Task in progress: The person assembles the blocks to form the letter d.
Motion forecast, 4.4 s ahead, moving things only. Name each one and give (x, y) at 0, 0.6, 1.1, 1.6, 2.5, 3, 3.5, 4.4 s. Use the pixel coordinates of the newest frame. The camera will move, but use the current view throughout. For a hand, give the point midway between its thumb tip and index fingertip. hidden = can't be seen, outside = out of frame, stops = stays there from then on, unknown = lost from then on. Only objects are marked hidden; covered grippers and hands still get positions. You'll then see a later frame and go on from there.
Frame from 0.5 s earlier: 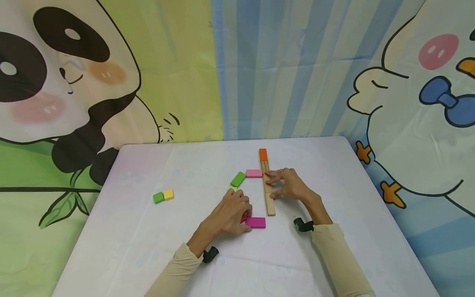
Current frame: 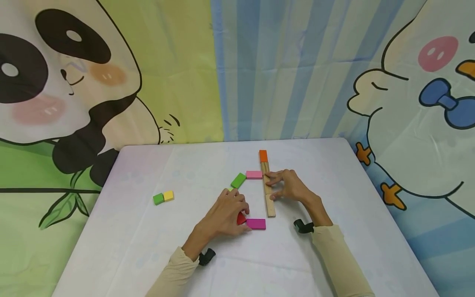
small green square block: (158, 199) (158, 199) (158, 199) (158, 198) (165, 195) (221, 201) (266, 217) (271, 223)
left hand: (247, 222) (192, 195) (153, 200) (152, 201) (158, 199) (217, 203) (262, 219) (267, 224)

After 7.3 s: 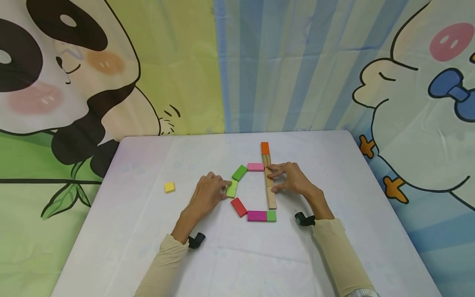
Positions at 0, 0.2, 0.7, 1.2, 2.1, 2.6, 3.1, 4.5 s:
left hand: (227, 192) (227, 191) (228, 197) (234, 210) (230, 211) (231, 209) (249, 216) (247, 216)

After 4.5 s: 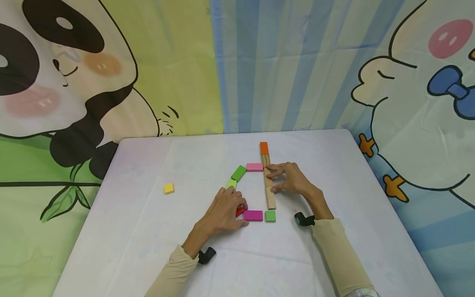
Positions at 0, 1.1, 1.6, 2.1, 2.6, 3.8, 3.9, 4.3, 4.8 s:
left hand: (246, 216) (262, 215) (261, 215) (260, 214) (261, 216) (248, 209) (241, 207) (225, 209) (254, 215)

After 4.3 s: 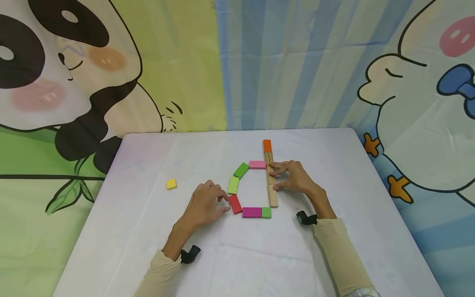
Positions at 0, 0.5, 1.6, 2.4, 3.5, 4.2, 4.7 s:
small yellow square block: (171, 184) (171, 184) (171, 184) (171, 184) (205, 183) (272, 212) (278, 214)
left hand: (227, 207) (256, 213) (259, 211) (166, 183) (201, 186) (269, 214) (276, 216)

